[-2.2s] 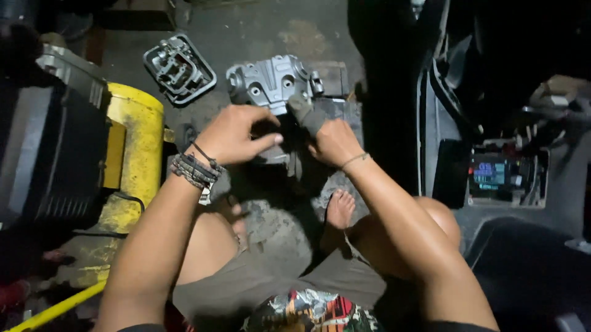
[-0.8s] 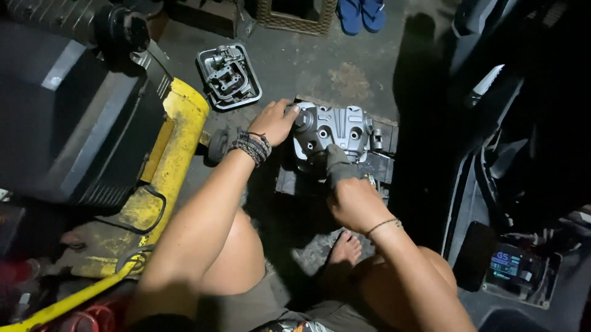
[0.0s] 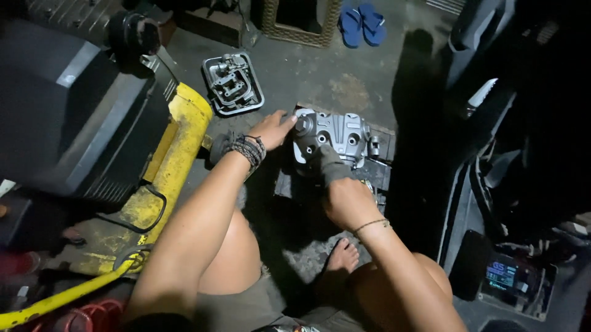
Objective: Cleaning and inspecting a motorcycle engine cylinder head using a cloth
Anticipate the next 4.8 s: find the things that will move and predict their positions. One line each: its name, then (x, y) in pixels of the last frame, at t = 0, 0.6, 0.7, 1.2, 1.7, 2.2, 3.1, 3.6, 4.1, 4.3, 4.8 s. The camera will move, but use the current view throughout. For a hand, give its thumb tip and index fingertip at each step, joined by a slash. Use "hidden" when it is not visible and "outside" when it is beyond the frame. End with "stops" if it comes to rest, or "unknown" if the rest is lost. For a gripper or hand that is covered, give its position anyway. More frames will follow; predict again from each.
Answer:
grey-brown cleaning cloth: (333, 167) (331, 160) (336, 161) (336, 166) (335, 154) (328, 159) (332, 147) (338, 139) (333, 158) (333, 163) (334, 163)
left hand: (297, 114)/(284, 113) (297, 117)/(285, 113) (296, 117)/(284, 113) (291, 122)/(286, 111) (293, 122)/(286, 116) (288, 120)/(285, 117) (304, 126)/(294, 115) (308, 141)/(299, 109) (306, 140)/(301, 122) stops
right hand: (328, 202)/(341, 198) (325, 185)/(334, 186) (328, 194)/(338, 194) (329, 196)/(339, 192) (323, 180)/(332, 179) (319, 186)/(327, 184) (321, 176)/(329, 171) (326, 164)/(333, 160) (328, 186)/(334, 185) (331, 192)/(338, 190) (327, 197)/(337, 197)

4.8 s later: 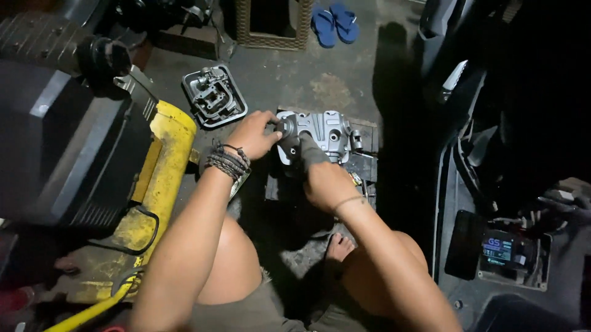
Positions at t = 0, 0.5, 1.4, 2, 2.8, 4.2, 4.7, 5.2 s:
grey-brown cleaning cloth: (313, 154) (320, 163) (310, 155) (308, 167) (322, 161) (318, 157) (325, 163) (324, 154)
left hand: (280, 134)/(276, 123) (278, 123)/(277, 119) (278, 123)/(277, 120) (281, 125)/(279, 122) (278, 119)/(279, 126) (274, 149)/(272, 117) stops
right hand: (309, 188)/(321, 187) (313, 191)/(324, 189) (316, 176)/(318, 185) (309, 186)/(313, 191) (320, 187)/(328, 189) (314, 185)/(326, 185) (318, 185)/(331, 189) (321, 180)/(334, 186)

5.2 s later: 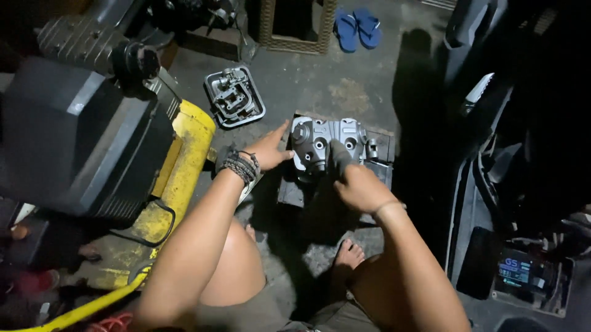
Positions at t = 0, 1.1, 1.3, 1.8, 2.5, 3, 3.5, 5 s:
grey-brown cleaning cloth: (341, 160) (344, 157) (344, 156) (335, 159) (341, 156) (336, 150) (340, 150) (338, 165)
left hand: (293, 154)/(285, 125) (298, 145)/(291, 114) (297, 136)/(296, 108) (291, 103)/(309, 105) (298, 97)/(298, 95) (290, 104)/(298, 108) (291, 104)/(297, 107) (289, 105)/(287, 106)
right hand: (336, 186)/(349, 193) (333, 181)/(343, 179) (335, 182)/(347, 179) (339, 171)/(347, 174) (344, 170)/(353, 175) (345, 158)/(352, 160) (346, 163)/(353, 168) (346, 183)/(350, 184)

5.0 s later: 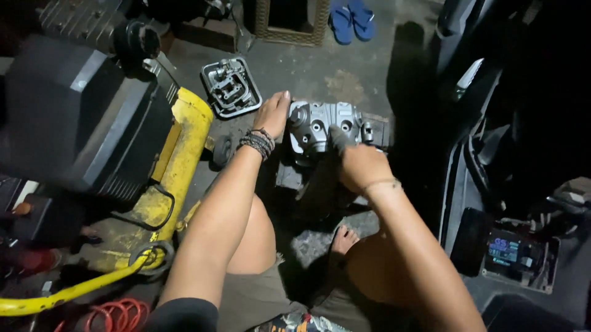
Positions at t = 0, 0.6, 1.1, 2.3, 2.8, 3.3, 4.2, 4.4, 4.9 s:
grey-brown cleaning cloth: (338, 148) (333, 137) (338, 140) (352, 168) (337, 171) (347, 168) (357, 172) (380, 161) (349, 138)
left hand: (288, 92)/(285, 94) (286, 90)/(284, 92) (282, 87)/(279, 93) (262, 84)/(257, 91) (278, 95)/(274, 92) (338, 144)/(332, 141) (347, 149)/(361, 137) (345, 196)/(352, 170) (311, 163)/(308, 160)
right hand: (346, 165)/(349, 167) (329, 159)/(334, 161) (329, 163)/(331, 165) (354, 182)/(355, 186) (354, 159)/(349, 154) (393, 132)/(371, 133) (398, 147)/(390, 139) (367, 160)/(372, 146) (345, 147)/(351, 150)

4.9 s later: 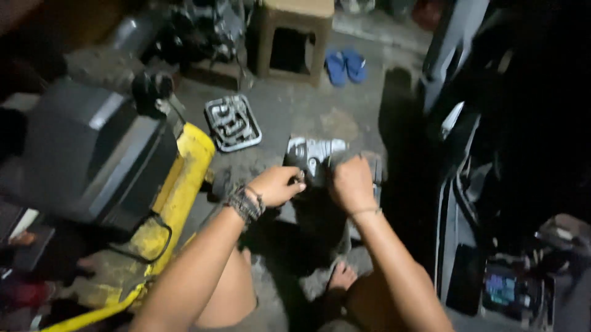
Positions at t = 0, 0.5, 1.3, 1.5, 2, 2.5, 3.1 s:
grey-brown cleaning cloth: (338, 166) (331, 160) (334, 160) (338, 164) (333, 149) (329, 148) (340, 168)
left hand: (301, 188)/(300, 186) (281, 142)/(285, 145) (281, 132)/(297, 143) stops
right hand: (334, 174)/(340, 177) (333, 170)/(336, 176) (335, 169)/(340, 171) (337, 173)/(342, 177) (336, 158)/(339, 164) (335, 159)/(337, 163) (337, 175)/(340, 181)

